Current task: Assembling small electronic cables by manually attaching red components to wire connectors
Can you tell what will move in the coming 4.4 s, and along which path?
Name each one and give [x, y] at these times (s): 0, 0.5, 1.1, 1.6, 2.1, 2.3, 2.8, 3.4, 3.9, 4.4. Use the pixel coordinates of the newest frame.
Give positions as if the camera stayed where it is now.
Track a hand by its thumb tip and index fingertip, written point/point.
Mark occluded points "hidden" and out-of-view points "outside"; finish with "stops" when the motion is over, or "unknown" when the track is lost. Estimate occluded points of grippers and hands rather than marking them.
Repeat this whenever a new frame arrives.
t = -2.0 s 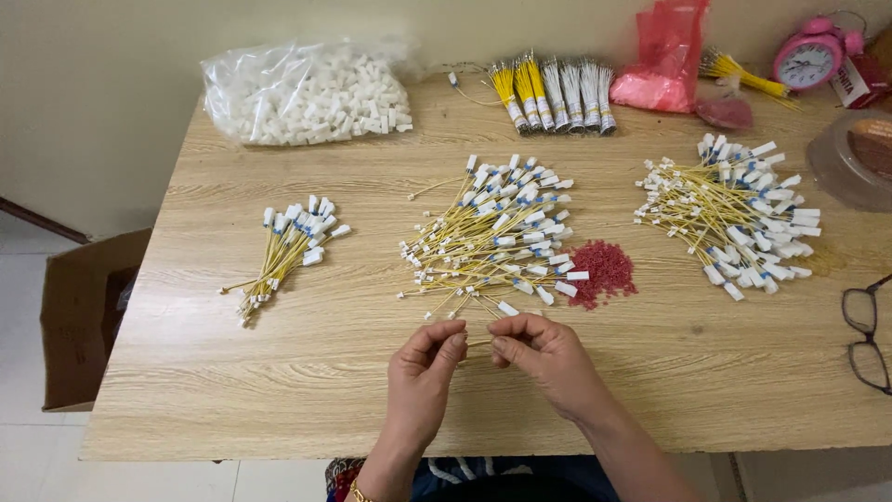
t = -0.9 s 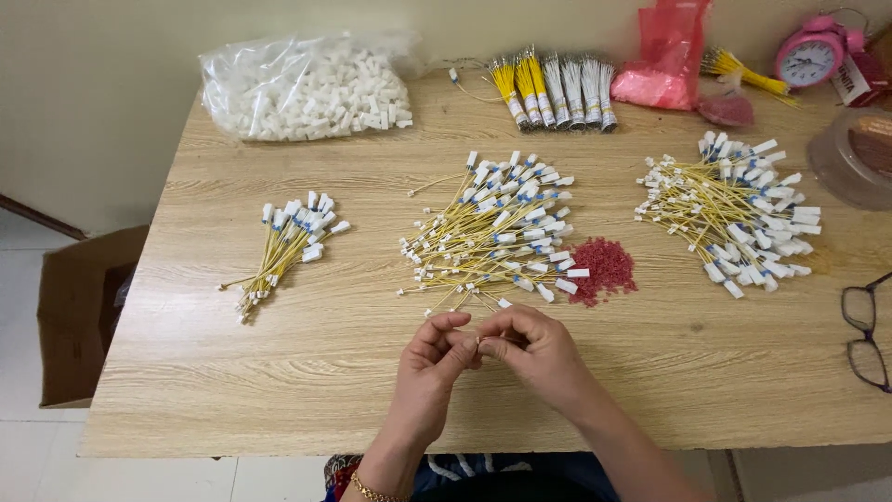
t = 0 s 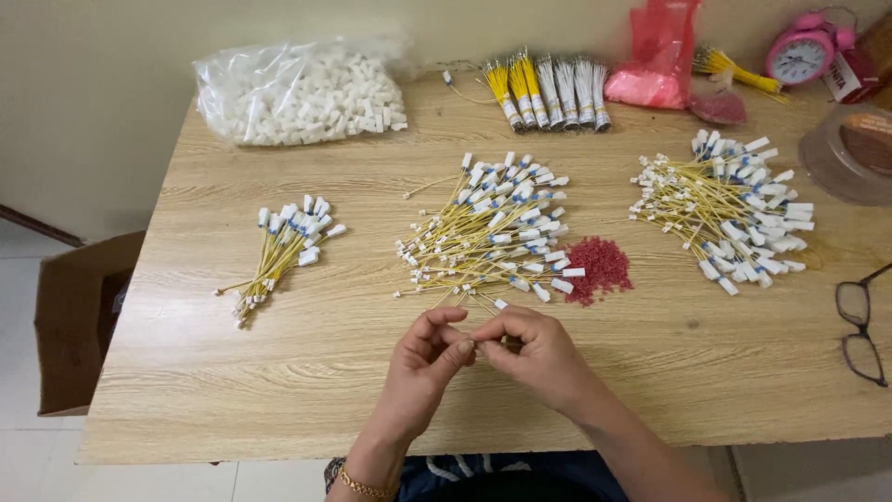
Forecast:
yellow cable with white connectors: hidden hidden hidden hidden hidden hidden hidden [432, 268] [430, 267] [366, 233]
left hand: [471, 345]/[466, 316] [461, 337]/[463, 318] [433, 273]/[433, 268] [433, 273]/[431, 270] [436, 276]/[436, 269] [429, 289]/[421, 280] [411, 298]/[422, 278] [421, 298]/[423, 294] [424, 280]/[420, 291] [362, 238]/[358, 233]
right hand: [483, 343]/[472, 341] [476, 343]/[464, 335] [621, 311]/[619, 297] [604, 298]/[604, 292] [600, 310]/[600, 297] [580, 308]/[579, 292] [561, 308]/[558, 295] [552, 313]/[548, 302] [553, 320]/[547, 307] [550, 323]/[545, 310]

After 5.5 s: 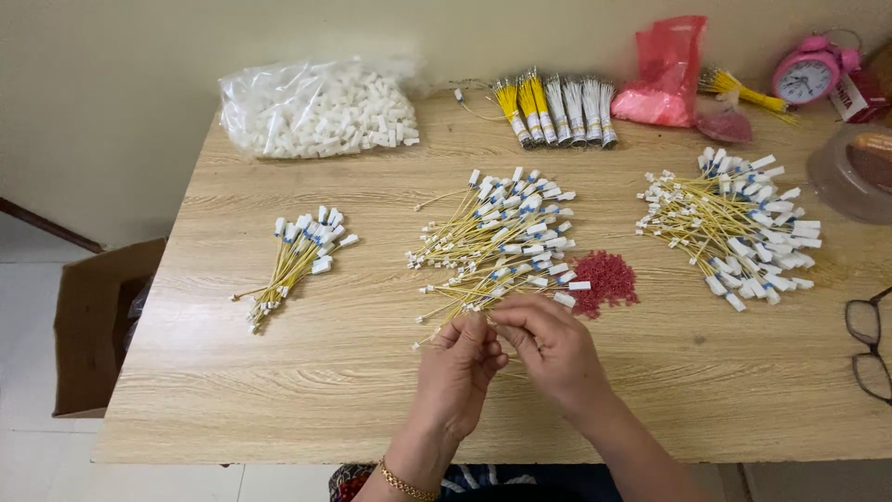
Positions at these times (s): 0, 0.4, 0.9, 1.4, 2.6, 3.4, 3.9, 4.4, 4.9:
yellow cable with white connectors: [486, 321] [487, 325] [489, 328] [494, 332] [498, 337] [530, 345] stops
left hand: [478, 318]/[481, 329] [477, 320]/[481, 331] [478, 327]/[483, 333] [484, 329]/[490, 338] [489, 339]/[493, 347] [436, 288]/[449, 281] [452, 291]/[451, 285] [454, 316]/[456, 306] [447, 317]/[458, 304]
right hand: [500, 328]/[492, 317] [495, 331]/[490, 324] [499, 333]/[489, 323] [492, 334]/[485, 325] [505, 338]/[496, 334] [491, 358]/[479, 350] [607, 321]/[607, 311] [636, 329]/[622, 320] [612, 327]/[613, 330]

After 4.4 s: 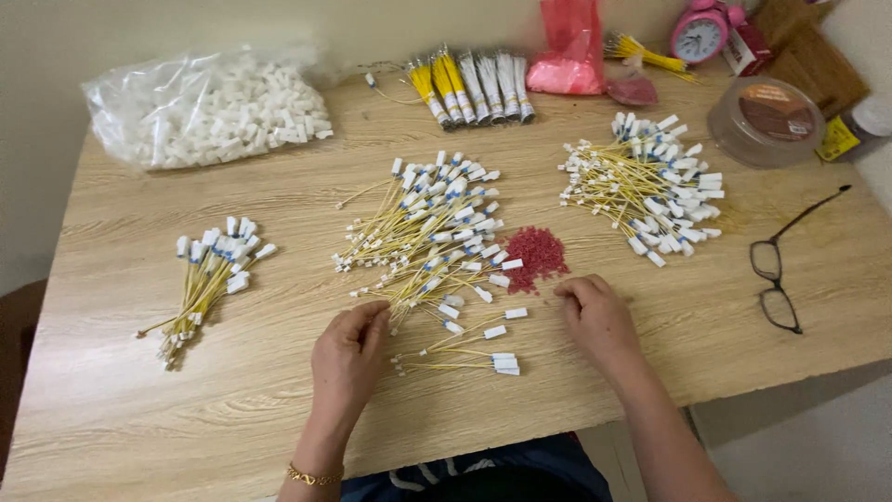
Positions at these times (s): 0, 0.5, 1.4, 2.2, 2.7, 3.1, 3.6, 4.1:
yellow cable with white connectors: [413, 303] [411, 304] [412, 316] [409, 316] [417, 320] [422, 328] [428, 335] [455, 347]
left hand: [386, 319]/[388, 307] [378, 321]/[389, 306] [392, 326]/[390, 312] [403, 318]/[392, 296] [409, 323]/[398, 298] [411, 329]/[396, 296] [410, 339]/[409, 311] [390, 307]/[388, 295]
right hand: [571, 301]/[558, 294] [549, 302]/[550, 305] [438, 322]/[429, 316] [405, 315]/[397, 312] [406, 323]/[405, 319] [423, 329]/[416, 321] [421, 337]/[407, 334] [430, 353]/[409, 346]

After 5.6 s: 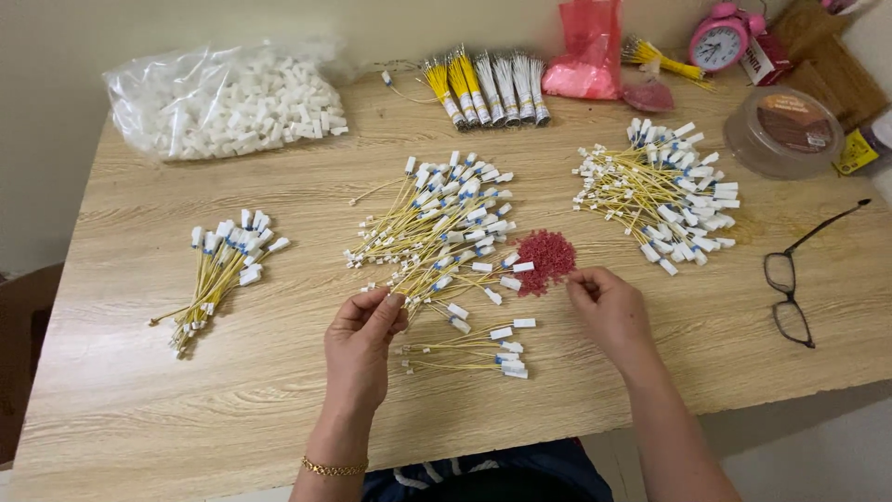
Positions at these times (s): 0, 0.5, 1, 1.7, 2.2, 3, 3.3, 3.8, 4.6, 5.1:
yellow cable with white connectors: [418, 301] [419, 301] [418, 302] [416, 304] [416, 303] [419, 313] [419, 317] [422, 329] [430, 335] [440, 336]
left hand: [395, 299]/[388, 292] [395, 300]/[389, 292] [392, 301]/[387, 293] [395, 304]/[390, 299] [390, 305]/[383, 297] [393, 323]/[391, 319] [403, 326]/[403, 326] [413, 332]/[397, 315] [418, 338]/[408, 310] [424, 343]/[415, 307]
right hand: [570, 288]/[568, 281] [568, 294]/[559, 286] [564, 292]/[562, 283] [560, 285]/[563, 283] [562, 280]/[558, 290] [447, 322]/[444, 317] [438, 327]/[434, 315] [427, 328]/[415, 324] [425, 337]/[420, 336] [438, 339]/[423, 335]

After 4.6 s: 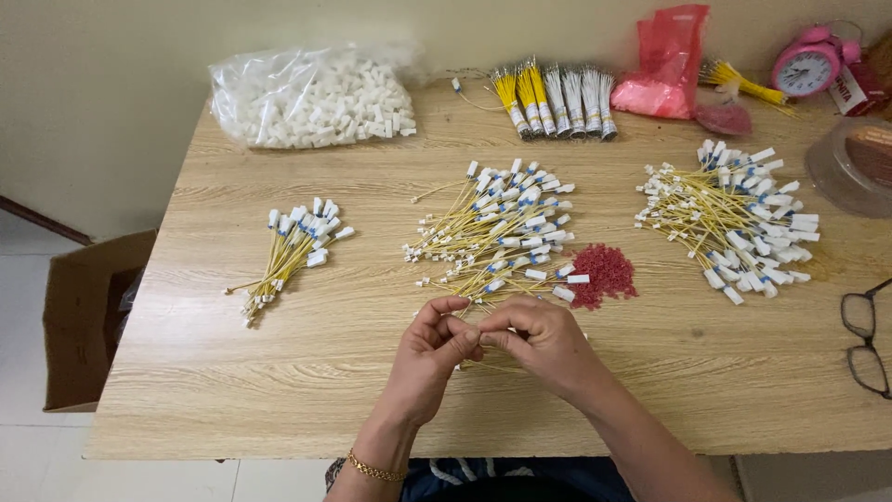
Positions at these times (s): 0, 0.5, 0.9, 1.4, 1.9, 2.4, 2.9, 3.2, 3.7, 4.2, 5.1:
yellow cable with white connectors: [488, 332] [496, 335] [519, 335] [531, 345] [531, 345] [531, 345] [531, 345] hidden hidden hidden hidden
yellow cable with white connectors: hidden hidden hidden hidden [476, 291] [474, 294] [477, 296] [485, 309] [488, 322] [491, 323] [494, 329]
left hand: [475, 334]/[466, 306] [481, 339]/[475, 304] [470, 337]/[465, 299] [456, 280]/[455, 272] [456, 284]/[447, 272] [443, 285]/[443, 275] [450, 296]/[453, 287] [467, 313]/[466, 308] [477, 324]/[478, 314] [481, 324]/[469, 301] [487, 332]/[479, 305]
right hand: [483, 334]/[479, 331] [494, 337]/[479, 332] [487, 326]/[471, 328] [584, 315]/[571, 297] [630, 308]/[620, 299] [627, 318]/[626, 311] [622, 310]/[624, 318] [574, 321]/[564, 316] [505, 324]/[504, 314] [499, 326]/[498, 318] [493, 334]/[489, 324]

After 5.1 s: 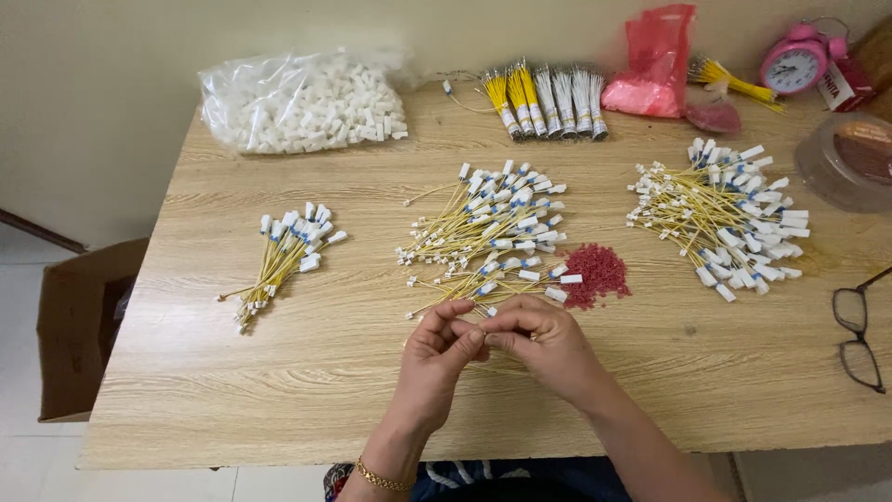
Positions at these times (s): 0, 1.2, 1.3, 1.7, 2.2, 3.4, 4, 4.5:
yellow cable with white connectors: [486, 332] [492, 340] [493, 340] [493, 338] [499, 341] [517, 338] [532, 363] [532, 363]
left hand: [479, 335]/[471, 308] [485, 342]/[479, 317] [486, 343]/[477, 312] [482, 337]/[475, 307] [491, 346]/[489, 320] [480, 346]/[480, 321] [438, 312]/[440, 302] [459, 309]/[452, 297]
right hand: [485, 336]/[481, 326] [491, 349]/[489, 344] [488, 351]/[488, 344] [493, 339]/[491, 335] [493, 350]/[493, 343] [493, 341]/[479, 334] [610, 308]/[610, 302] [622, 304]/[618, 302]

